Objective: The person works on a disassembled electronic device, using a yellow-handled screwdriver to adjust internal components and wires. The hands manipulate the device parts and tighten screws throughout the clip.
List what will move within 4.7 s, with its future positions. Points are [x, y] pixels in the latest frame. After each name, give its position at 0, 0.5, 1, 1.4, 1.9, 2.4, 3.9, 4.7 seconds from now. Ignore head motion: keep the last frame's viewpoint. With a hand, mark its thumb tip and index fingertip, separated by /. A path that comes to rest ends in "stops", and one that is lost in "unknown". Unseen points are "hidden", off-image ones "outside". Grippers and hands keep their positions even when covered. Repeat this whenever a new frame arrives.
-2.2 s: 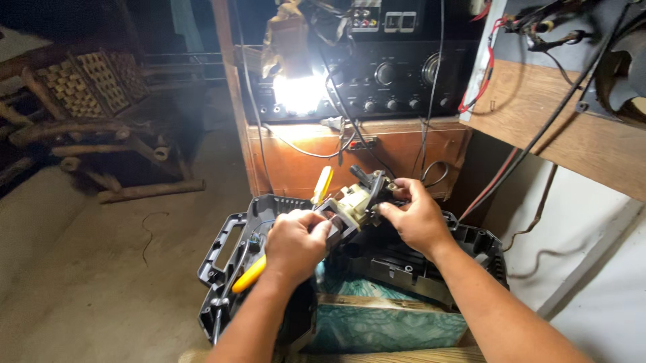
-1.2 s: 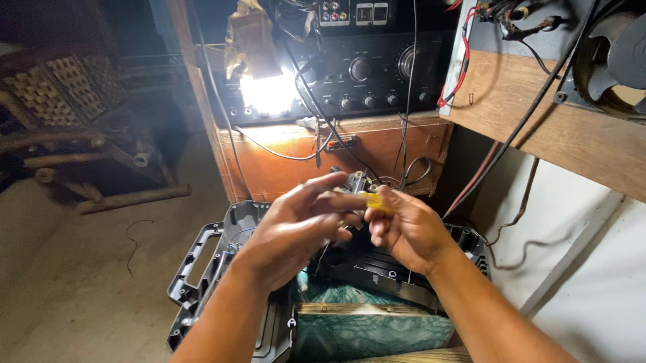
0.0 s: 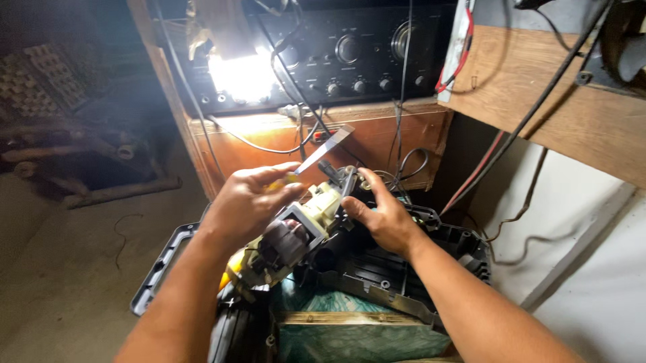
yellow-handled screwdriver: [295, 173] [301, 180] [304, 190] [303, 185] [304, 180] [295, 178] [335, 171] [331, 178]
motor and pump assembly: [307, 222] [306, 219] [307, 223] [308, 221] [307, 219] [306, 219] [321, 210] [321, 216]
left hand: [299, 193]/[299, 176] [282, 183]/[276, 178] [276, 172]/[276, 174] [283, 170]/[279, 174] [282, 168]/[280, 174] [265, 168]/[268, 171] [321, 182]/[330, 168] [327, 182]/[330, 169]
right hand: [346, 202]/[362, 168] [357, 195]/[355, 173] [352, 201]/[357, 174] [350, 208]/[355, 174] [365, 216]/[352, 174] [369, 196]/[357, 177] [329, 210]/[355, 166] [331, 213]/[351, 168]

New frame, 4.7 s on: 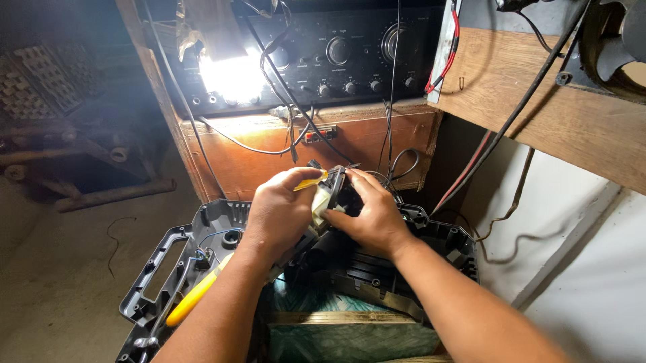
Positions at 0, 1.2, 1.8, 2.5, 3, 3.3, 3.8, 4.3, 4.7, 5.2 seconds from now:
yellow-handled screwdriver: [322, 177] [298, 169] [300, 172] [303, 171] [301, 171] [301, 172] [299, 172] [299, 172] [296, 167] [267, 194]
motor and pump assembly: [311, 216] [301, 219] [300, 223] [305, 221] [304, 220] [302, 221] [303, 220] [302, 220] [302, 220] [295, 223]
left hand: [318, 181]/[321, 169] [284, 170]/[285, 165] [282, 172]/[287, 168] [287, 173]/[288, 172] [284, 171]/[285, 168] [284, 171]/[284, 169] [280, 171]/[280, 169] [278, 171]/[277, 170] [272, 169]/[273, 165] [237, 185]/[247, 185]
right hand: [323, 213]/[342, 167] [342, 202]/[339, 175] [348, 199]/[345, 176] [354, 193]/[344, 173] [353, 191]/[348, 176] [351, 192]/[349, 177] [350, 193]/[349, 177] [351, 185]/[347, 179] [349, 185]/[352, 169] [355, 197]/[342, 178]

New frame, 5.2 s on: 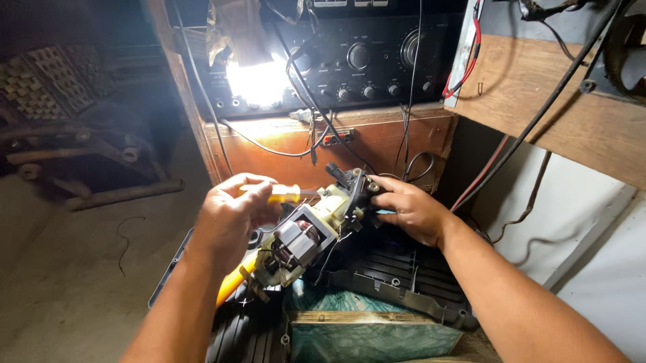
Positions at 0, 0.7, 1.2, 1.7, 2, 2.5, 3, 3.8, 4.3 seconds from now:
yellow-handled screwdriver: [297, 194] [316, 183] [312, 186] [311, 168] [306, 167] [311, 190] [313, 197] [307, 191] [307, 181]
motor and pump assembly: [317, 224] [314, 225] [312, 224] [311, 223] [315, 219] [319, 218] [330, 231] [329, 243] [327, 240]
left hand: [269, 184]/[277, 184] [292, 179]/[296, 182] [281, 177]/[283, 177] [276, 168]/[282, 170] [280, 171]/[284, 182] [296, 200]/[287, 207] [297, 199]/[287, 204] [284, 190]/[278, 194] [287, 184]/[282, 190]
right hand: [378, 199]/[363, 181] [380, 202]/[363, 182] [369, 215]/[361, 181] [369, 214]/[360, 180] [371, 194]/[359, 187] [360, 170]/[345, 177] [392, 192]/[374, 198] [386, 252]/[381, 209] [374, 257]/[388, 195]

